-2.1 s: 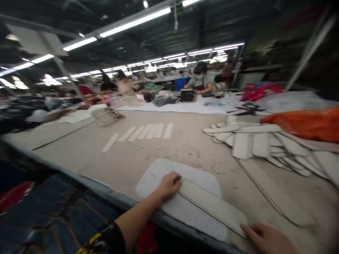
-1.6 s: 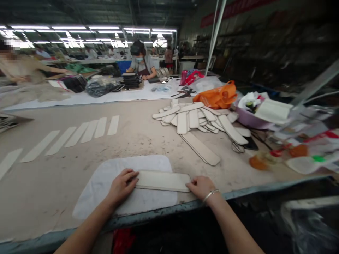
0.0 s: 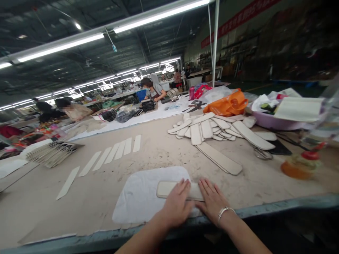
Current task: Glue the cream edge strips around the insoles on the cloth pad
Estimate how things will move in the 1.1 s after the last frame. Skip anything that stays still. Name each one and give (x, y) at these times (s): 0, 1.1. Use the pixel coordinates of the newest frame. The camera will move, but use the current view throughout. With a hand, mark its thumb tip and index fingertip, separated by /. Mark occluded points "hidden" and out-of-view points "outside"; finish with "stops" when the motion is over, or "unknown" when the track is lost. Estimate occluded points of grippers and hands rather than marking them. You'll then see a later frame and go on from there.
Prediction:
left hand: (190, 203)/(189, 185) (167, 192)/(167, 187)
right hand: (197, 201)/(199, 183) (204, 185)/(205, 173)

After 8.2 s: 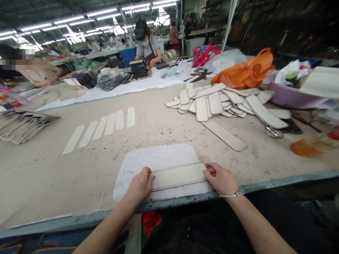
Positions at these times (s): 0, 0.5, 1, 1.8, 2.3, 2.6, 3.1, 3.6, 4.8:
dark-edged beige insole: (178, 178) (176, 177) (176, 178) (179, 178) (176, 179) (176, 179) (177, 176) (175, 176) (171, 177)
thin cream strip: (178, 176) (176, 176) (176, 176) (179, 177) (176, 178) (176, 178) (177, 174) (175, 175) (171, 176)
left hand: (152, 176)/(151, 174) (148, 181)/(148, 173) (151, 179)/(151, 176) (150, 191)/(155, 186) (150, 191)/(155, 187) (150, 192)/(155, 187) (149, 192)/(156, 188) (151, 194)/(155, 189) (155, 194)/(158, 177)
right hand: (206, 171)/(206, 167) (206, 171)/(206, 167) (207, 171)/(205, 167) (205, 171)/(206, 167) (207, 170)/(205, 167) (207, 171)/(205, 167) (210, 168)/(210, 160) (173, 200)/(172, 175) (193, 185)/(194, 164)

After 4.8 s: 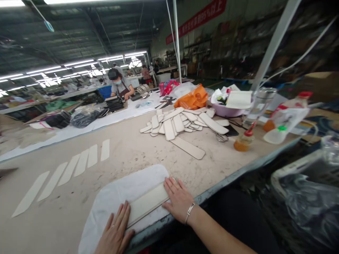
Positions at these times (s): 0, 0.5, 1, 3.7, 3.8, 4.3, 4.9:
dark-edged beige insole: (148, 204) (152, 198) (141, 175) (174, 127) stops
thin cream strip: (148, 202) (152, 197) (141, 174) (174, 126) stops
dark-edged beige insole: (188, 147) (188, 147) (188, 147) (162, 196) (160, 195) (155, 196) (163, 201)
thin cream strip: (105, 150) (105, 150) (105, 150) (104, 149) (107, 149) (127, 190) (152, 197)
right hand: (162, 204)/(164, 182) (170, 195)/(173, 177) (182, 203)/(180, 201) (168, 197)/(159, 192) (168, 196)/(160, 191) (172, 178)/(170, 173) (183, 182)/(181, 183)

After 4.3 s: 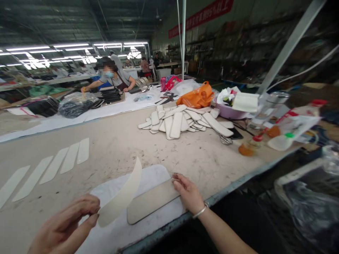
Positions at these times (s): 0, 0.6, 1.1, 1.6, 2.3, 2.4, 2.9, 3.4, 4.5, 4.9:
dark-edged beige insole: (154, 200) (164, 206) (158, 199) (159, 198) (160, 198) (160, 198) (161, 198) (158, 199) (162, 197) (159, 198)
thin cream strip: (124, 196) (158, 206) (161, 197) (159, 197) (159, 198) (159, 198) (158, 197) (158, 198) stops
left hand: (94, 217)/(95, 213) (119, 214)/(115, 227) (131, 202)/(130, 206) (133, 203)/(130, 210) (128, 216)/(128, 206) (128, 228)/(132, 216) (129, 228)/(135, 220) (129, 229)/(135, 221) (129, 209)/(132, 204) (129, 214)/(132, 204)
right hand: (176, 182)/(173, 176) (189, 188)/(185, 188) (186, 183)/(188, 183) stops

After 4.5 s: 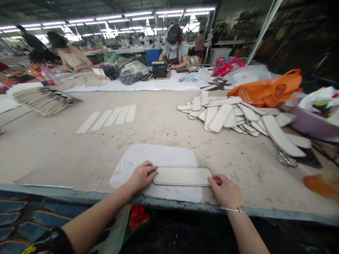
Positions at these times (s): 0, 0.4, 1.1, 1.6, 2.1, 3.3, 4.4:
dark-edged beige insole: (183, 177) (181, 177) (181, 177) (183, 177) (178, 177) (182, 176) (210, 214)
thin cream strip: (183, 176) (181, 175) (181, 176) (183, 176) (178, 176) (183, 174) (210, 212)
left hand: (156, 172)/(159, 169) (155, 175)/(159, 170) (156, 176)/(159, 172) (156, 177)/(160, 171) (156, 176)/(160, 172) (169, 183)/(168, 171) (220, 205)/(212, 206)
right hand: (211, 178)/(212, 181) (212, 178)/(213, 180) (214, 178)/(214, 179) (157, 198)/(161, 174) (194, 186)/(202, 170) (195, 186)/(202, 169) (251, 184)/(236, 183)

